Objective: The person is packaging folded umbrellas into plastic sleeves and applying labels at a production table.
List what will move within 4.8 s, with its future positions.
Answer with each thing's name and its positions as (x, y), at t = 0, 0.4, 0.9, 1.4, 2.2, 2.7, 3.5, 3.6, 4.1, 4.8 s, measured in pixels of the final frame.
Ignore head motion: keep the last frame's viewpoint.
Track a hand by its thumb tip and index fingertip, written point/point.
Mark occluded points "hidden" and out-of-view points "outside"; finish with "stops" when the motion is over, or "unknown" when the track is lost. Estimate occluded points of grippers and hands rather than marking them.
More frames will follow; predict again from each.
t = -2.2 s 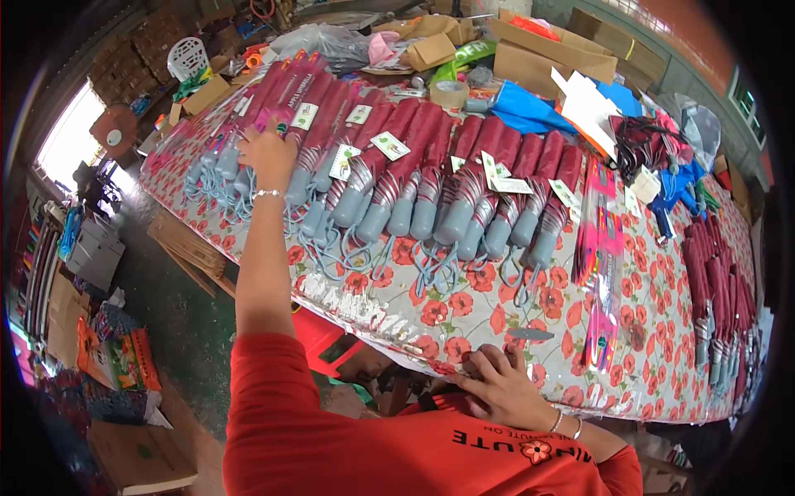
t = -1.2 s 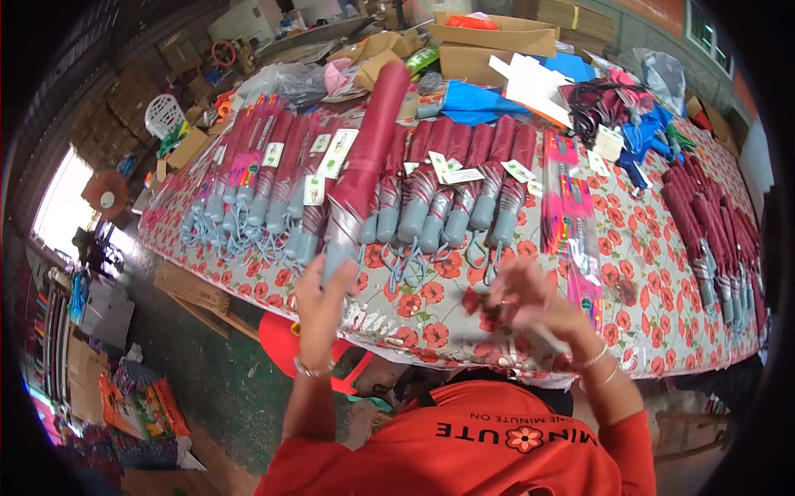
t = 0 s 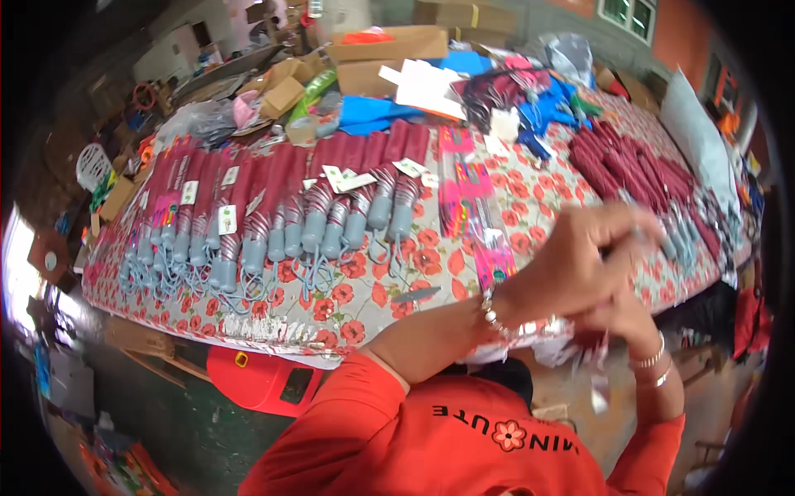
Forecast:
maroon folded umbrella with grey handle: (615, 279) (624, 277) (547, 357) (543, 349) (538, 344) (549, 313) (550, 322) (547, 316) (541, 295) (547, 287)
clear plastic sleeve with pink print: (489, 242) (489, 242) (485, 238) (487, 234) (484, 240) (485, 222) (488, 218) (489, 218) (488, 222) (480, 228)
left hand: (637, 247)/(649, 233) (517, 260)/(520, 236) (487, 294)/(489, 288) (488, 286)/(486, 283) (484, 274)/(480, 276) (492, 276)/(493, 270) (505, 260)/(503, 258) (501, 255)/(498, 250) (505, 250)/(506, 250) (507, 229)/(517, 228)
right hand: (578, 312)/(573, 286) (602, 284)/(610, 277) (524, 351)/(523, 327) (513, 341)/(510, 301) (498, 335)/(499, 294) (522, 305)/(527, 282) (522, 303)/(532, 287) (522, 300)/(533, 284) (525, 291)/(530, 271) (504, 278)/(514, 232)

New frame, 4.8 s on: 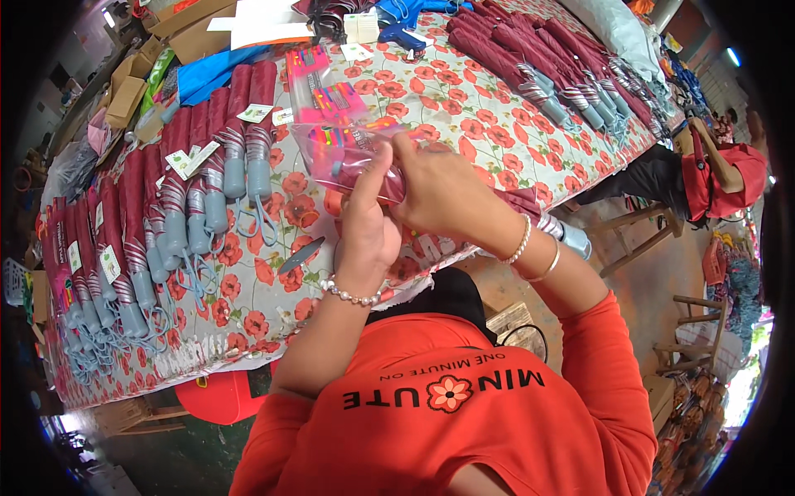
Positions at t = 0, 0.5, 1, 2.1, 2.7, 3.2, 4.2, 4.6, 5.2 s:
maroon folded umbrella with grey handle: (460, 196) (337, 181) (324, 184) (286, 196) (292, 201) (280, 161) (224, 141) (233, 170) (240, 158)
clear plastic sleeve with pink print: (352, 155) (237, 145) (245, 140) (225, 166) (233, 169) (219, 126) (141, 97) (139, 149) (198, 152)
left hand: (379, 149)/(394, 142) (230, 125)/(257, 110) (265, 132)/(301, 114) (255, 161)/(278, 143) (271, 166)/(296, 150) (302, 146)/(326, 131) (198, 136)/(235, 82) (177, 123)/(202, 116) (176, 173)/(204, 108)
right hand: (399, 205)/(395, 146) (468, 257)/(437, 197) (388, 235)/(348, 202) (337, 223)/(335, 183) (345, 233)/(340, 192) (356, 234)/(345, 156) (387, 274)/(371, 257) (383, 241)/(382, 211) (395, 247)/(378, 201)

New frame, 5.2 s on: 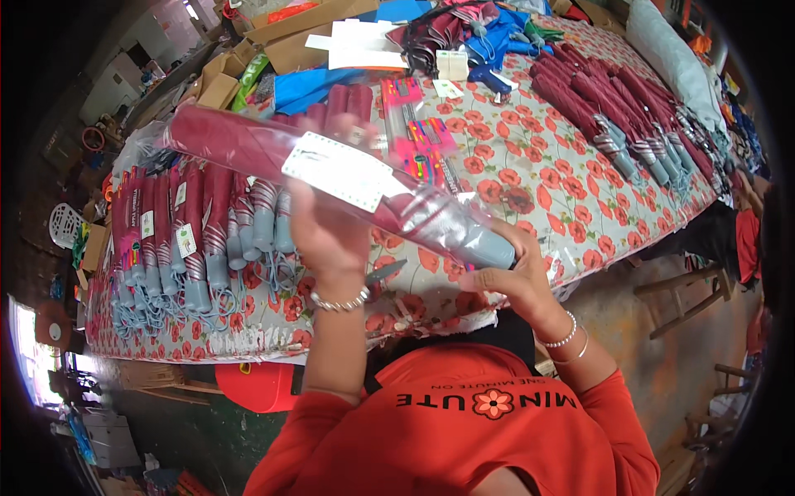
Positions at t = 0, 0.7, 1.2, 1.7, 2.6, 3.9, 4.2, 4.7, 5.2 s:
maroon folded umbrella with grey handle: (348, 176) (370, 192) (373, 201) (384, 160) (422, 144) (390, 166) (381, 176) (375, 179) (296, 193)
clear plastic sleeve with pink print: (311, 164) (358, 188) (353, 193) (368, 144) (412, 123) (369, 140) (360, 162) (364, 173) (279, 179)
left hand: (289, 177)/(318, 125) (293, 149)/(319, 141) (270, 128)/(286, 120) (366, 139)/(377, 132) (427, 199)/(416, 181) (357, 124)/(385, 125) (341, 131)/(365, 139) (412, 196)/(399, 150) (282, 150)/(269, 111)
right hand: (471, 277)/(462, 235) (478, 262)/(476, 197) (472, 266)/(457, 204) (464, 236)/(464, 179) (469, 208)/(461, 175) (463, 256)/(446, 194) (464, 260)/(447, 212) (461, 251)/(460, 187) (396, 288)/(384, 228)

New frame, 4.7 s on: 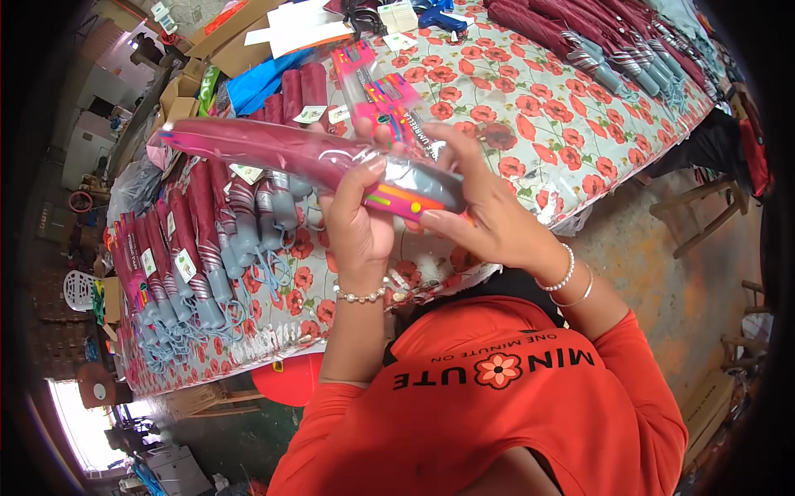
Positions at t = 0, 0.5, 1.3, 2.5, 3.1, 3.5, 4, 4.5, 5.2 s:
maroon folded umbrella with grey handle: (323, 159) (252, 196) (203, 144) (155, 257) (151, 264) stops
maroon folded umbrella with grey handle: (189, 263) (189, 263) (189, 263) (189, 263) (191, 266) (190, 262) (345, 164) (554, 116) (576, 104)
clear plastic sleeve with pink print: (311, 156) (233, 188) (191, 139) (152, 252) (149, 258) stops
left hand: (368, 164)/(347, 120) (218, 163)/(202, 130) (199, 168)/(219, 144) (181, 278)/(159, 279) (222, 306)/(210, 312) (209, 296)/(210, 296) (341, 294)/(298, 272) (481, 385)/(380, 23) (517, 100)/(498, 74)
right hand: (435, 209)/(415, 141) (385, 260)/(357, 202) (339, 219)/(329, 206) (384, 292)/(364, 281) unknown

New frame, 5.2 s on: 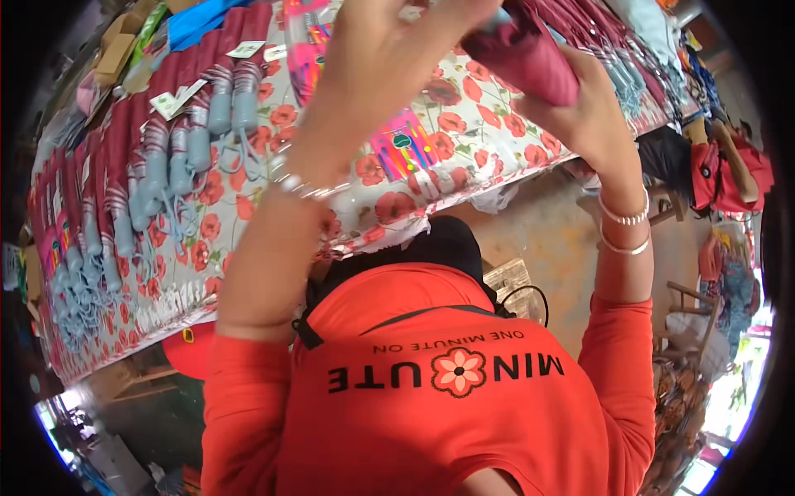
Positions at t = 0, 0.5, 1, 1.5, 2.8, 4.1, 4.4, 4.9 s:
maroon folded umbrella with grey handle: (540, 68) (494, 226) (482, 214) (490, 198) (460, 179) (314, 106) (327, 150) (300, 145)
clear plastic sleeve with pink print: (379, 112) (377, 102) (377, 101) (377, 103) (379, 83) (186, 48) (199, 69) (199, 82)
left hand: (488, 37)/(469, 13) (400, 175)/(397, 160) (395, 154)/(391, 157) (395, 163)/(399, 152) (394, 130)/(403, 98) (236, 83)/(246, 45) (251, 107)/(276, 79) (241, 109)/(259, 84)
right hand: (528, 102)/(528, 68) (467, 234)/(458, 197) (443, 221)/(425, 169) (451, 189)/(459, 164) (434, 195)/(424, 165) (451, 126)/(412, 149) (386, 80)/(345, 79) (379, 137)/(329, 80)

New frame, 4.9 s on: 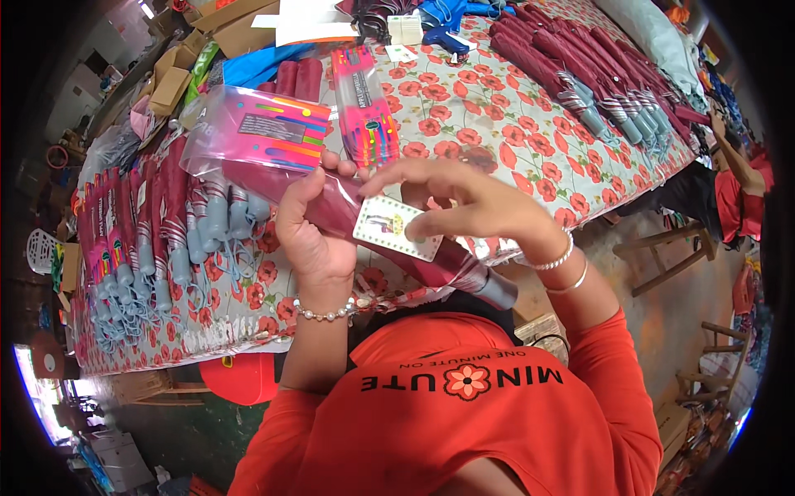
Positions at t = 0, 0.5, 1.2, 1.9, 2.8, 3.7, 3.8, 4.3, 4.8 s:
maroon folded umbrella with grey handle: (360, 217) (343, 206) (292, 176) (295, 163) (276, 131) (241, 100) (208, 158) (55, 286) (83, 281)
clear plastic sleeve with pink print: (267, 143) (255, 154) (208, 142) (264, 150) (262, 117) (238, 91) (206, 150) (52, 281) (81, 276)
left hand: (308, 176)/(323, 154) (302, 173)/(315, 156) (300, 149)/(294, 123) (227, 126)/(252, 87) (365, 201)/(350, 178) (287, 232)/(282, 219) (249, 272)/(241, 259) (94, 314)/(92, 324) (91, 302)/(87, 305)
right hand: (425, 213)/(384, 161) (391, 240)/(377, 200) (412, 251)/(412, 198) (431, 259)/(421, 215) (366, 246)/(354, 208) (310, 258)/(300, 235) (309, 275)/(293, 248) (346, 332)/(305, 329) (351, 322)/(318, 331)

